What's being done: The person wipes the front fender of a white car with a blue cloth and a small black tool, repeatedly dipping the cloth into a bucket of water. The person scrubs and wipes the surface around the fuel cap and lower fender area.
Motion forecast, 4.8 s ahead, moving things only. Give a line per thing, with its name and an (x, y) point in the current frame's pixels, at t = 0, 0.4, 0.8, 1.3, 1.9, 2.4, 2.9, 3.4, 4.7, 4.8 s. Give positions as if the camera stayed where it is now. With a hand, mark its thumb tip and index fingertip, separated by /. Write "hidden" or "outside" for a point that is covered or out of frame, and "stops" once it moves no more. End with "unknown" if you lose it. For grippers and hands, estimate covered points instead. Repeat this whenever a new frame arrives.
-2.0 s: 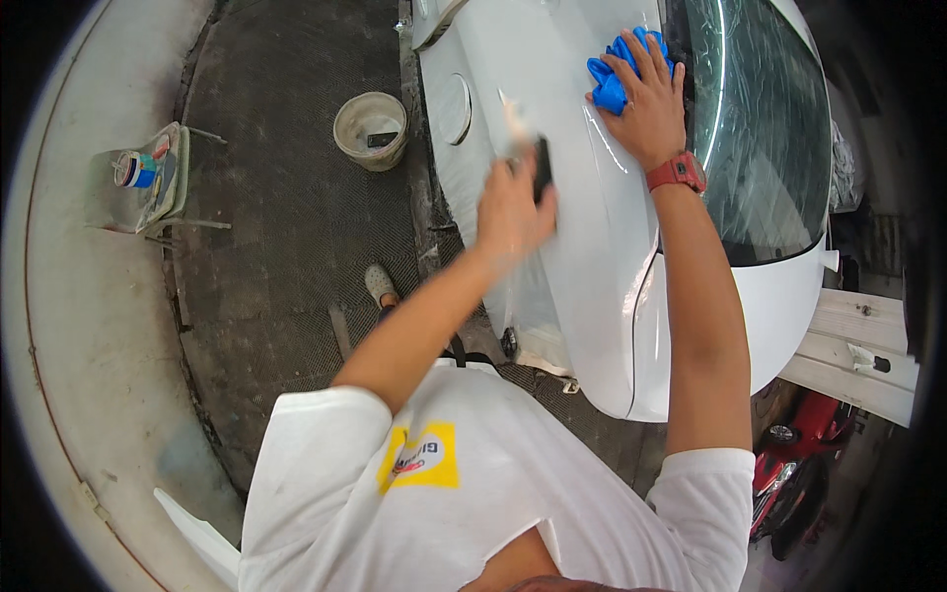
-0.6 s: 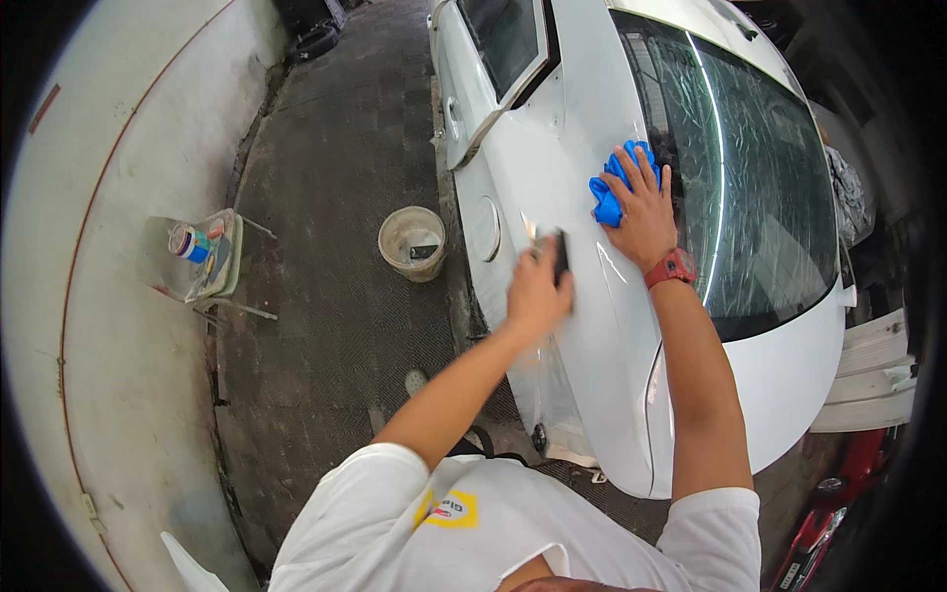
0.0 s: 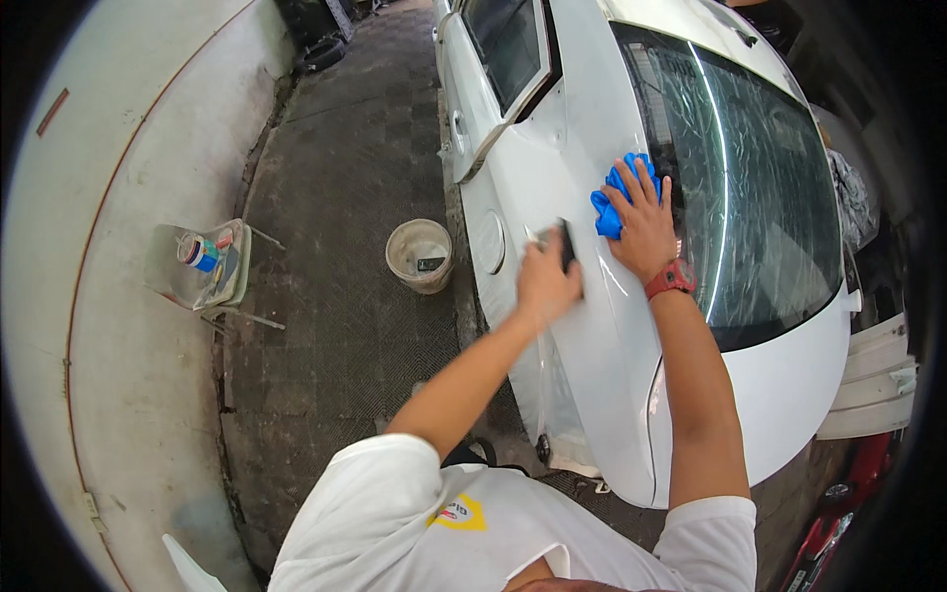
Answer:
blue cloth: (620, 194) (616, 195) (620, 194) (623, 194) (619, 193) (622, 197) (623, 209) (599, 206) (631, 223) (629, 223)
black sanding block with sandpaper: (561, 255) (542, 248) (549, 268) (572, 328) (544, 287) (541, 270) (545, 245) (584, 302) (579, 342) (551, 303)
left hand: (574, 273)/(551, 236) (562, 262)/(536, 230) (565, 285)/(540, 249) (581, 342)/(562, 297) (562, 304)/(536, 266) (558, 286)/(534, 245) (564, 269)/(542, 228) (587, 316)/(575, 271) (577, 339)/(563, 296) (559, 313)/(539, 274)
right hand: (611, 226)/(603, 190) (612, 223)/(603, 187) (613, 218)/(605, 184) (614, 219)/(608, 184) (614, 219)/(606, 184) (609, 217)/(609, 189) (615, 223)/(611, 203) (591, 211)/(595, 195) (620, 243)/(620, 211) (619, 244)/(618, 212)

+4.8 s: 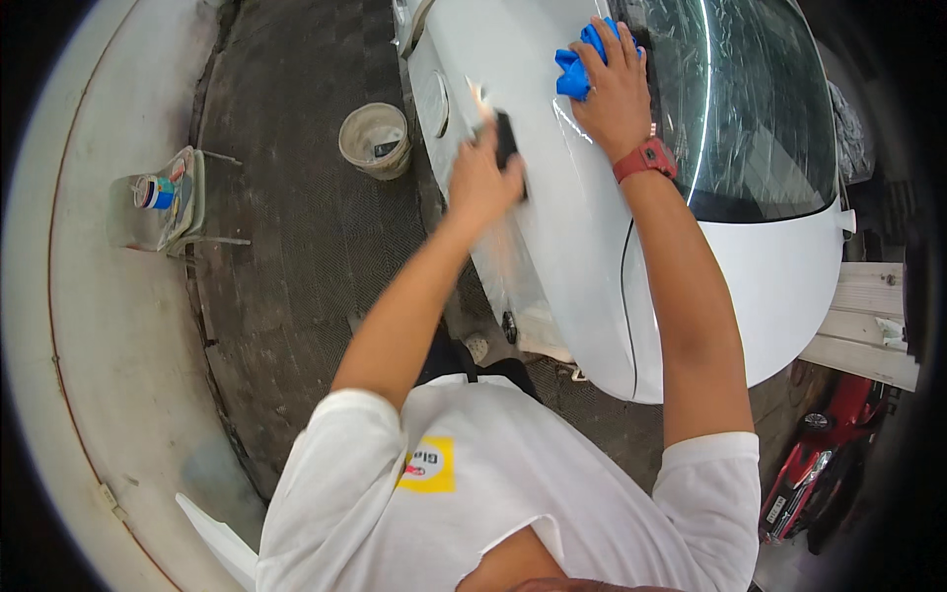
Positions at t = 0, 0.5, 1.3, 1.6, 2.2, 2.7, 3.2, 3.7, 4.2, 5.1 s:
black sanding block with sandpaper: (503, 151) (488, 141) (488, 126) (501, 122) (516, 126) (536, 178) (507, 159) (486, 142) (496, 125) (523, 120)
left hand: (513, 162)/(487, 121) (506, 144)/(480, 115) (509, 134)/(488, 103) (519, 133)/(490, 98) (528, 141)/(502, 104) (543, 187)/(518, 149) (521, 170)/(493, 131) (502, 153)/(477, 122) (515, 134)/(480, 106) (524, 120)/(502, 87)

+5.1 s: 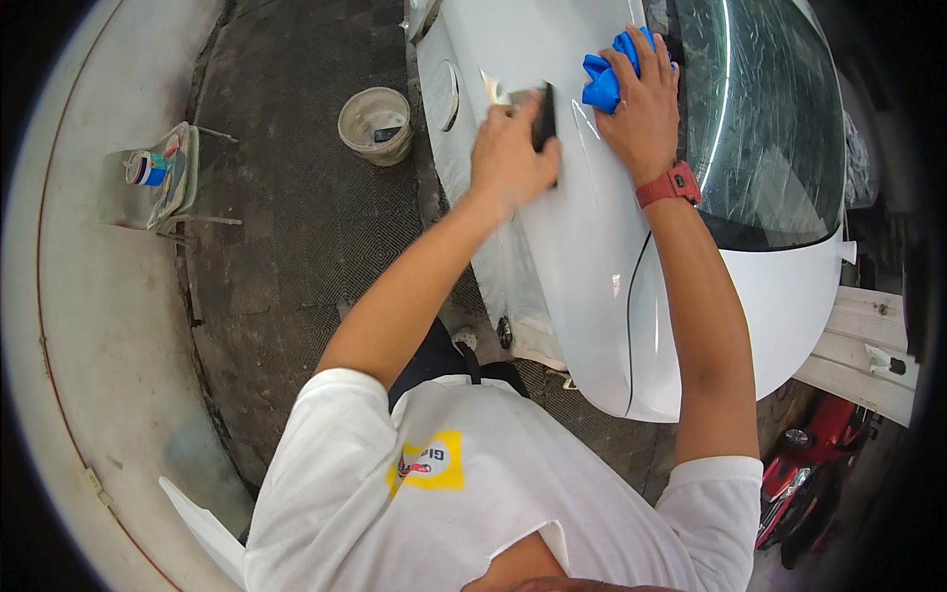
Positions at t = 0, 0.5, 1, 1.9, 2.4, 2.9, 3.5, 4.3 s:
blue cloth: (613, 71) (615, 74) (612, 71) (609, 68) (611, 68) (613, 69) (618, 88) (382, 152)
black sanding block with sandpaper: (537, 127) (533, 113) (509, 118) (496, 142) (505, 154) (534, 171) (581, 272) (268, 226)
left hand: (538, 128)/(518, 90) (535, 117)/(515, 70) (531, 133)/(514, 94) (515, 153)/(493, 119) (526, 174)/(504, 135) (543, 186)/(524, 137) (563, 307)/(587, 257) (266, 217)/(270, 212)
right hand: (601, 91)/(603, 50) (600, 92)/(603, 53) (599, 90)/(601, 49) (599, 84)/(601, 46) (600, 86)/(601, 47) (602, 87)/(604, 48) (590, 107)/(596, 80) (381, 155)/(390, 141)

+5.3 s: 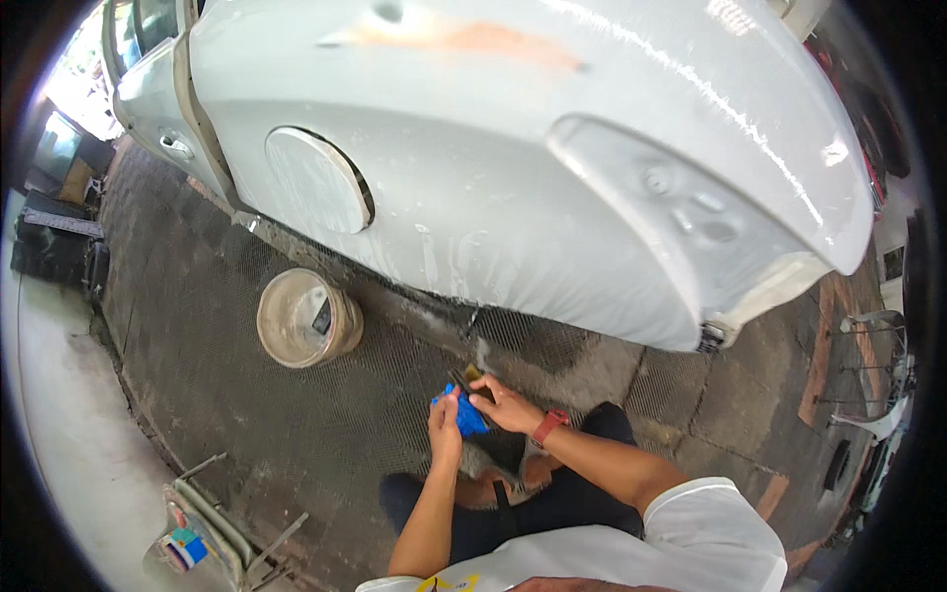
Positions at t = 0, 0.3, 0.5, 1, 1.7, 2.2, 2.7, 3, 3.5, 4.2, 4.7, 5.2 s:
blue cloth: (463, 411) (452, 374) (452, 362) (336, 260) (356, 163) (359, 170) (346, 172) (375, 161) (349, 172) (357, 178) (482, 346) (469, 346)
black sanding block with sandpaper: (472, 389) (473, 363) (472, 342) (550, 238) outside hidden hidden hidden (476, 35) outside outside (540, 69)
left hand: (450, 394)/(458, 387) (461, 367)/(458, 358) (457, 352)/(457, 342) (365, 254)/(325, 232) (443, 168)/(356, 149) (444, 176)/(353, 158) (444, 172)/(353, 160) (430, 171)/(344, 161) (436, 172)/(348, 164) (409, 190)/(374, 189) (481, 340)/(478, 337) (477, 349)/(464, 339)
right hand: (467, 400)/(473, 381) (471, 357)/(468, 352) (464, 353)/(470, 337) (588, 274)/(573, 265) (536, 13)/outside outside (408, 7)/outside (384, 15)/(313, 18) (449, 38)/(383, 1) outside outside (569, 79)/(485, 29)

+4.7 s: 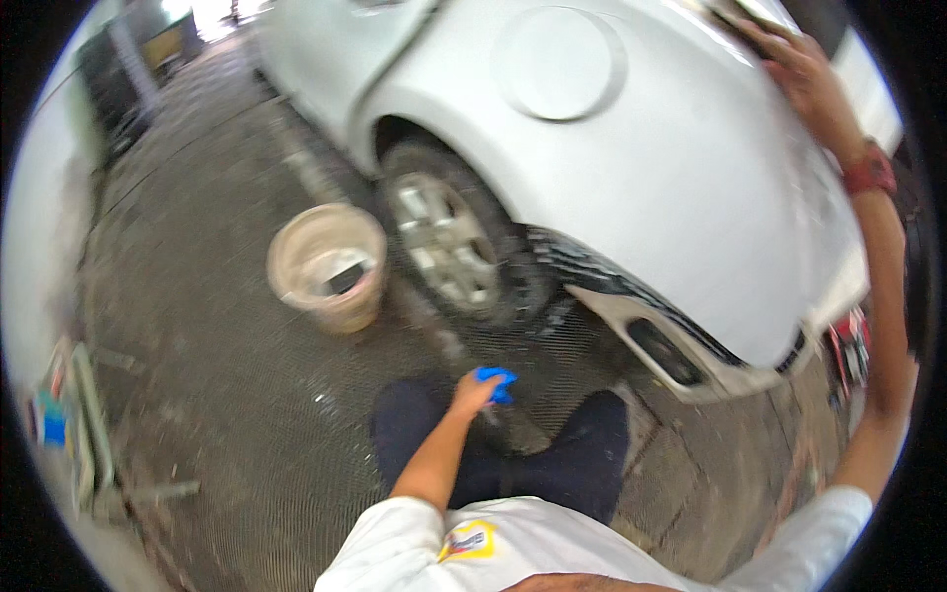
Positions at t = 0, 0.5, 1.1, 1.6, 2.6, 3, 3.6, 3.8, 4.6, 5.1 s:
blue cloth: (496, 385) (477, 382) (486, 385) (468, 378) (481, 384) (494, 389) (477, 382) stops
black sanding block with sandpaper: (746, 33) (748, 68) (743, 62) (739, 58) hidden hidden (758, 63) (762, 67) (776, 84) (757, 76)
left hand: (500, 376)/(492, 375) (489, 386)/(473, 375) (498, 389)/(478, 374) (481, 385)/(459, 368) (491, 387)/(468, 372) stops
right hand: (780, 66)/(749, 29) (762, 76)/(729, 36) (776, 55)/(740, 14) (767, 70)/(728, 26) (732, 28)/outside (740, 35)/(704, 4) (779, 76)/(744, 32) (774, 70)/(736, 29) (787, 82)/(748, 38) (774, 94)/(743, 47)

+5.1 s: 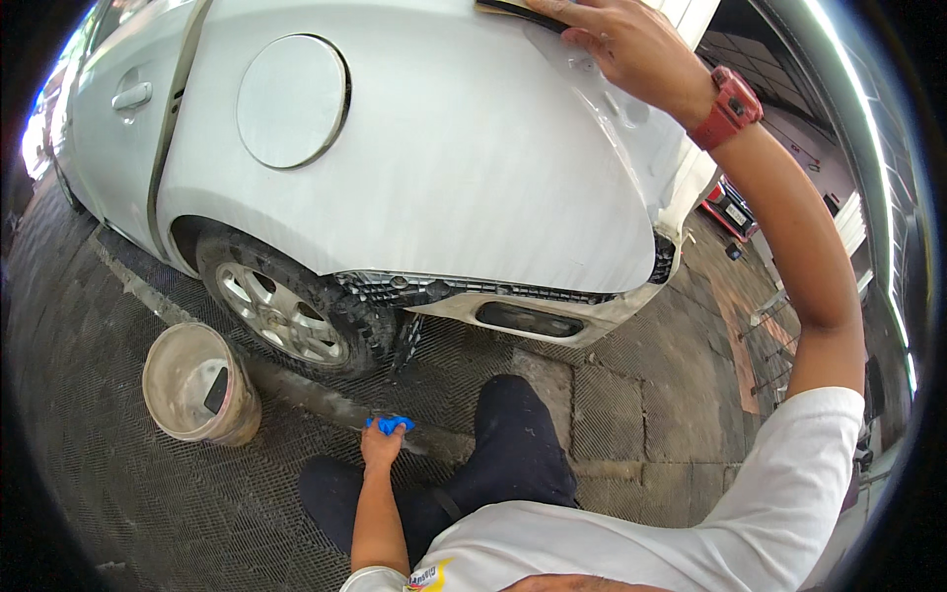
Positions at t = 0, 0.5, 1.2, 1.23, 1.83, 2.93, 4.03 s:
blue cloth: (392, 425) (400, 422) (394, 426) (398, 423) (401, 422) (404, 423) (413, 421)
black sanding block with sandpaper: (524, 12) hidden hidden hidden outside (464, 1) outside
left hand: (403, 426)/(377, 418) (406, 425)/(379, 419) (404, 428)/(376, 420) (407, 426)/(379, 418) (411, 424)/(383, 415) (416, 427)/(392, 415) (422, 425)/(398, 413)
right hand: (549, 23)/outside outside outside outside outside outside outside

